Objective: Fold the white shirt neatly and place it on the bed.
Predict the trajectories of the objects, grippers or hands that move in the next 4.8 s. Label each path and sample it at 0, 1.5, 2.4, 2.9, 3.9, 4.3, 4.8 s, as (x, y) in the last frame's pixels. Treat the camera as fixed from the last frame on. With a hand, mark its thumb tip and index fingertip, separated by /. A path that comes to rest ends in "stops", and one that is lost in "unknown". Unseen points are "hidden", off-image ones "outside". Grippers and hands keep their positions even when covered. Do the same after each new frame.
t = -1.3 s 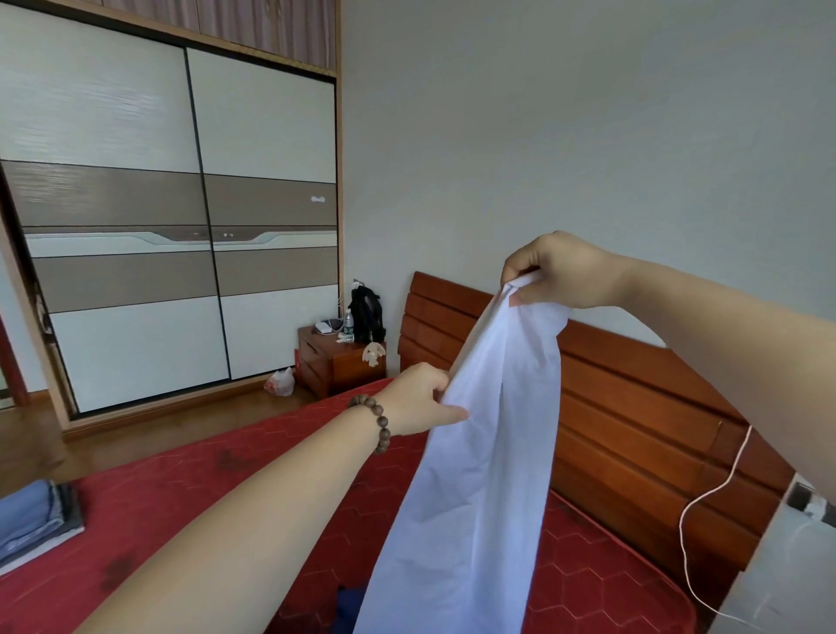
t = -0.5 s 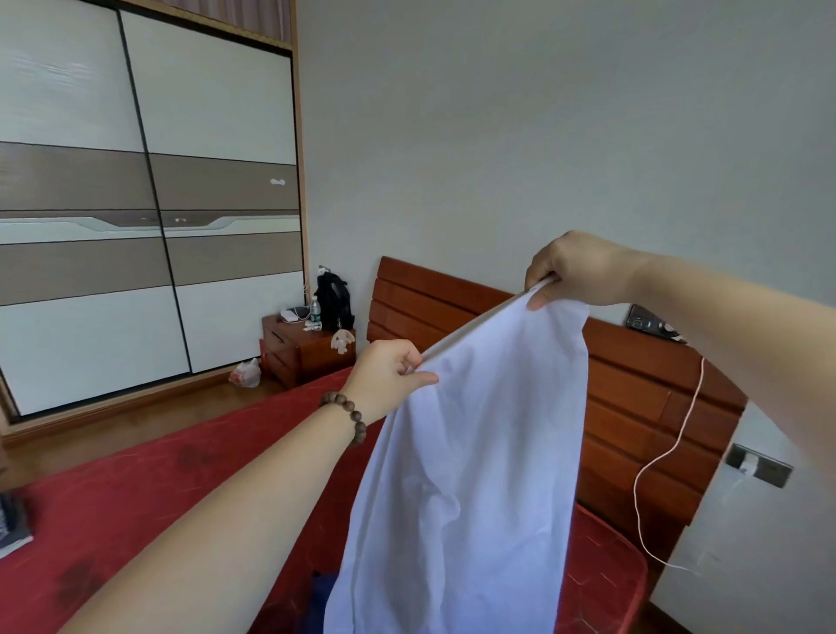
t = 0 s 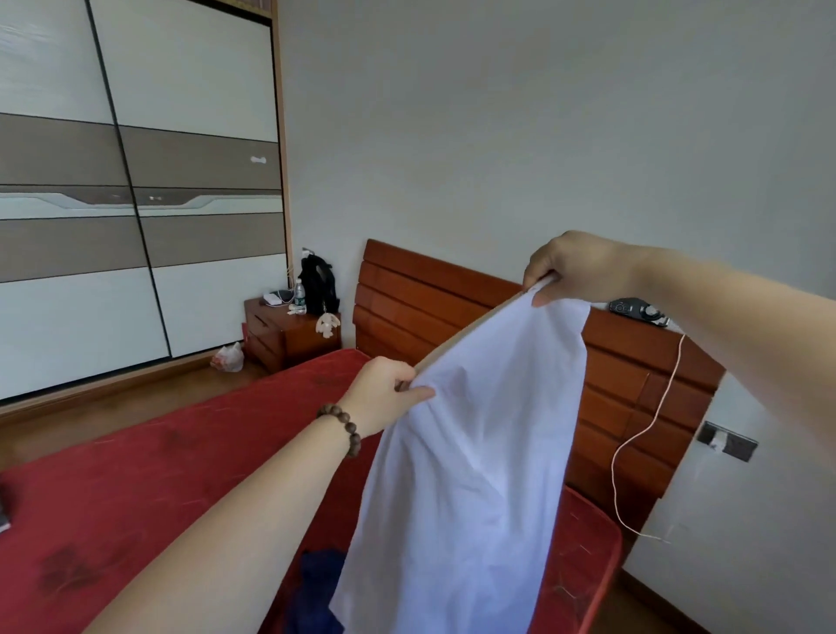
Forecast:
white long-sleeved shirt: (464, 477) (669, 481) (720, 506) (583, 529) (440, 513) (432, 535) (415, 514)
left hand: (432, 388)/(394, 397) (599, 514)/(583, 524) (613, 542)/(613, 544) (485, 548)/(494, 554) (357, 506)/(358, 515) (359, 541)/(360, 555) (372, 503)/(361, 496)
right hand: (533, 300)/(527, 299) (670, 347)/(664, 345) (727, 357)/(711, 355) (581, 400)/(572, 399) (414, 430)/(422, 438) (413, 473)/(419, 477) (401, 462)/(400, 451)

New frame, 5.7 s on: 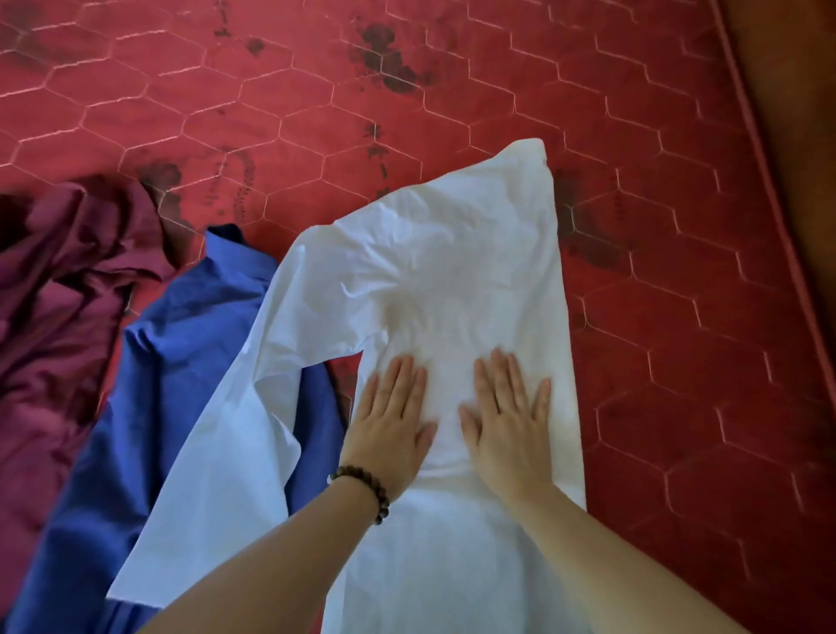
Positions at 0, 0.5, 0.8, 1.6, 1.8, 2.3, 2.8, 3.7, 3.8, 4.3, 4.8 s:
white long-sleeved shirt: (455, 379) (456, 417) (459, 449) (457, 472) (458, 465) (458, 426) (456, 410) (430, 391) (428, 397) (417, 399) (396, 399)
left hand: (429, 418)/(414, 372) (399, 566)/(385, 503) (349, 627)/(335, 567) outside/(409, 592) outside/(386, 616) (437, 440)/(429, 388) (433, 322)/(425, 278) (301, 473)/(256, 426) (266, 484)/(246, 420) (224, 493)/(206, 481) (173, 471)/(173, 497)
right hand: (467, 406)/(483, 367) (444, 559)/(459, 500) (513, 633)/(553, 574) outside/(484, 610) outside (449, 457)/(460, 413) (462, 325)/(473, 287) (321, 388)/(293, 377) (317, 378)/(300, 372) (266, 392)/(258, 375) (299, 361)/(246, 345)

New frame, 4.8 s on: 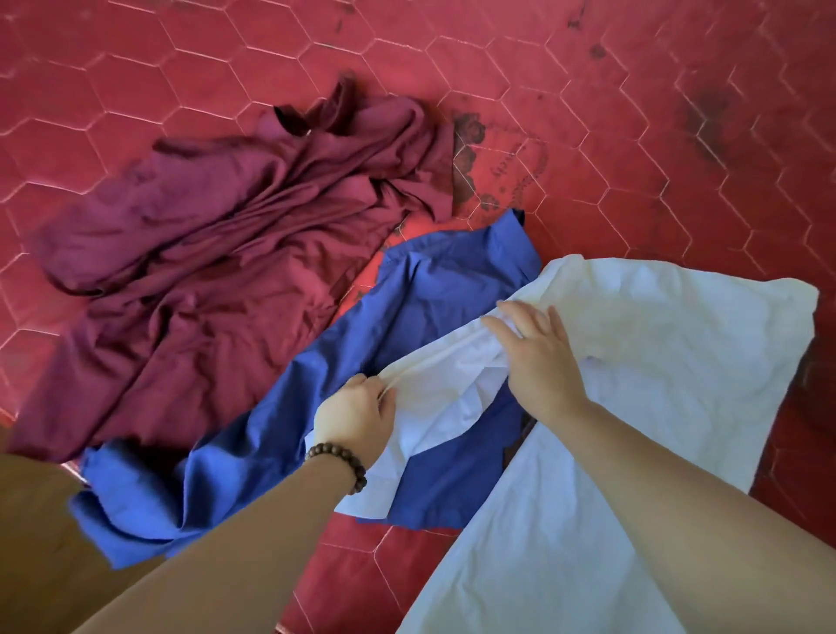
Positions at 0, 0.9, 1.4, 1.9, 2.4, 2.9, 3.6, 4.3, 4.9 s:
white long-sleeved shirt: (620, 451) (620, 440) (612, 441) (610, 427) (587, 385) (565, 368) (510, 324) (600, 383) (621, 407)
left hand: (390, 384)/(380, 403) (394, 361)/(383, 380) (361, 375)/(346, 380) (316, 316)/(291, 332) (297, 249)/(271, 267) (281, 248)/(282, 246) (256, 198)/(261, 205) (439, 297)/(440, 251) (527, 318)/(532, 279)
right hand: (525, 359)/(488, 319) (476, 303)/(501, 312) (455, 326)/(458, 318) (457, 274)/(478, 285) (477, 253)/(491, 267) (456, 232)/(473, 249) (341, 205)/(360, 214) (475, 288)/(487, 253) (573, 310)/(592, 280)

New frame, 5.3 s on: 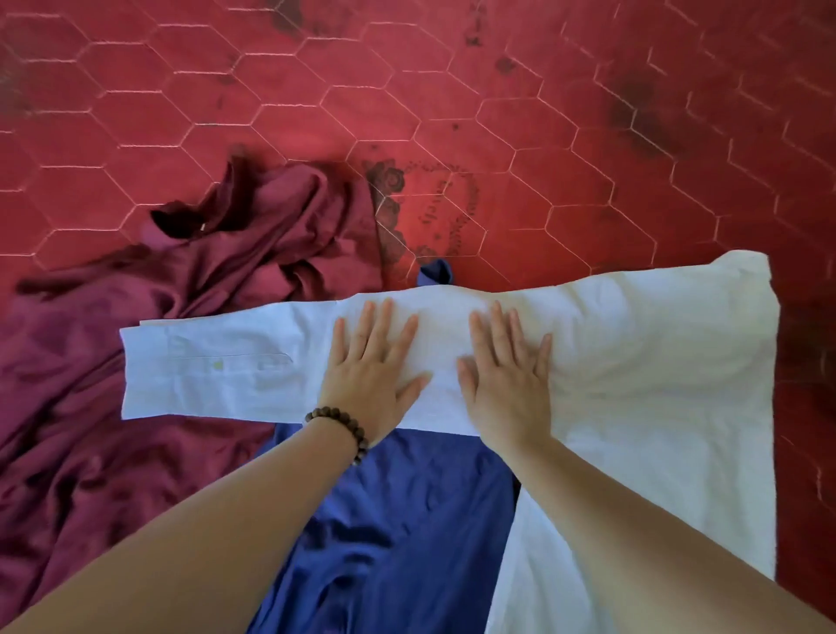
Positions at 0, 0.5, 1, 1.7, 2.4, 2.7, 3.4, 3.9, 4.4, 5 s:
white long-sleeved shirt: (614, 451) (506, 391) (495, 401) (639, 485) (658, 486) (649, 477) (651, 484) (658, 483) (644, 472) (668, 482)
left hand: (424, 372)/(407, 314) (238, 400)/(211, 342) (169, 397)/(201, 340) (408, 356)/(317, 262) (612, 440)/(626, 390) (597, 434)/(635, 388) (581, 431)/(630, 387) (645, 468)/(649, 406) (624, 407)/(618, 352) (596, 446)/(617, 389)
right hand: (464, 360)/(477, 316) (258, 382)/(263, 334) (254, 382)/(261, 335) (434, 336)/(413, 253) outside (761, 469)/(757, 416) (780, 403)/(801, 416) (654, 427)/(665, 380) (676, 381)/(686, 347) (714, 359)/(728, 369)

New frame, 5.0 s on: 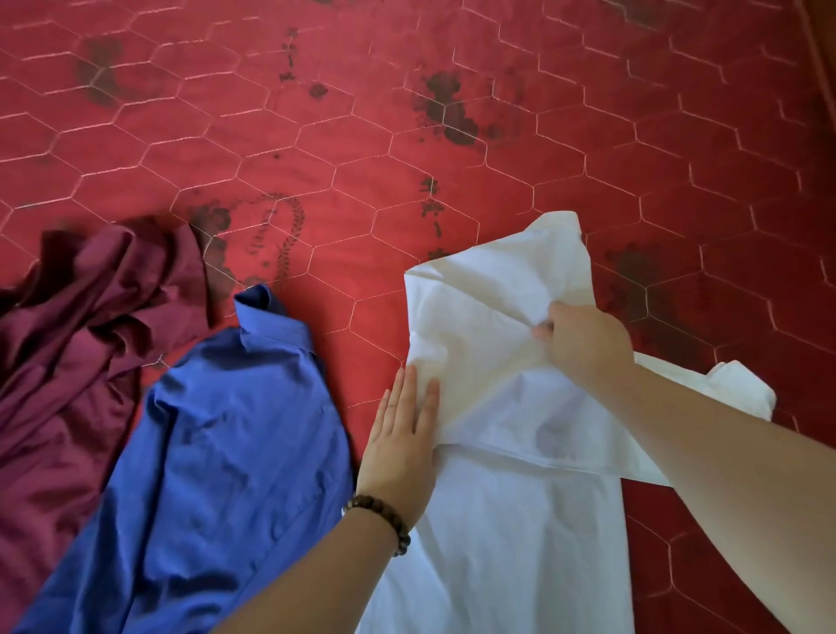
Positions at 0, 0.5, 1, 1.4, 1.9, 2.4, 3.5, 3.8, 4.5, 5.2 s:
white long-sleeved shirt: (509, 451) (507, 445) (500, 451) (493, 451) (497, 447) (514, 454) (551, 482) (515, 469) (499, 463) (496, 450)
left hand: (436, 432)/(431, 372) (414, 441)/(420, 375) (443, 442)/(435, 408) (461, 411)/(444, 355) (613, 454)/(616, 401) (705, 469)/(713, 417) (694, 388)/(670, 398) (472, 368)/(476, 375) (434, 389)/(410, 409) (469, 402)/(463, 356)
right hand: (539, 319)/(558, 326) (410, 304)/(451, 302) (423, 279)/(417, 257) (489, 381)/(491, 342) (664, 431)/(672, 393) (728, 455)/(736, 411) (656, 435)/(671, 399) (562, 433)/(574, 381) (531, 418)/(541, 366) (514, 395)/(538, 347)

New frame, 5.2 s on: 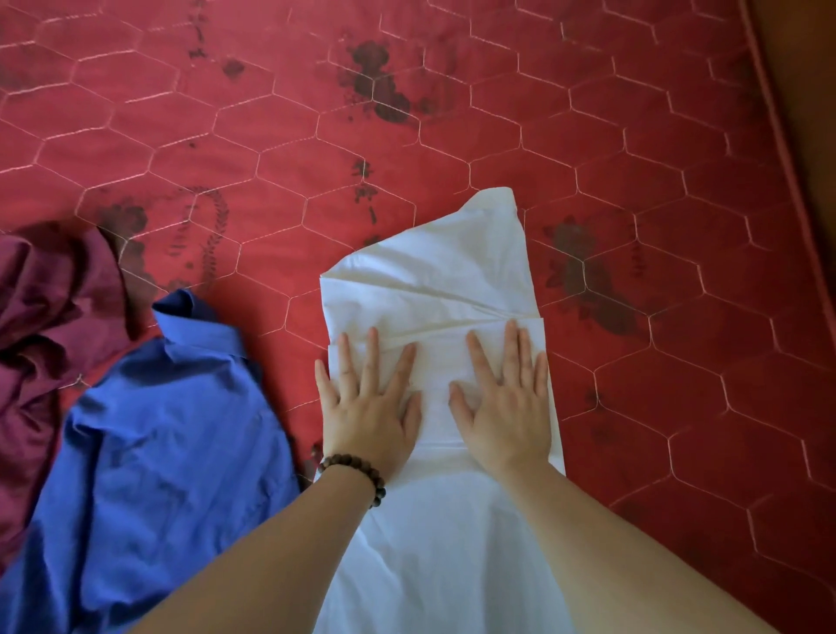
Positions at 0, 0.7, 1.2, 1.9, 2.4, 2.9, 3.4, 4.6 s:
white long-sleeved shirt: (441, 438) (449, 479) (438, 577) (443, 597) (440, 589) (446, 569) (433, 458) (443, 431)
left hand: (413, 392)/(405, 346) (450, 481)/(449, 423) outside outside outside outside/(320, 633) (341, 536)/(313, 538) (328, 509)/(320, 539)
right hand: (457, 381)/(478, 331) (466, 443)/(484, 391) outside outside outside outside (510, 526)/(528, 518) (541, 528)/(543, 530)

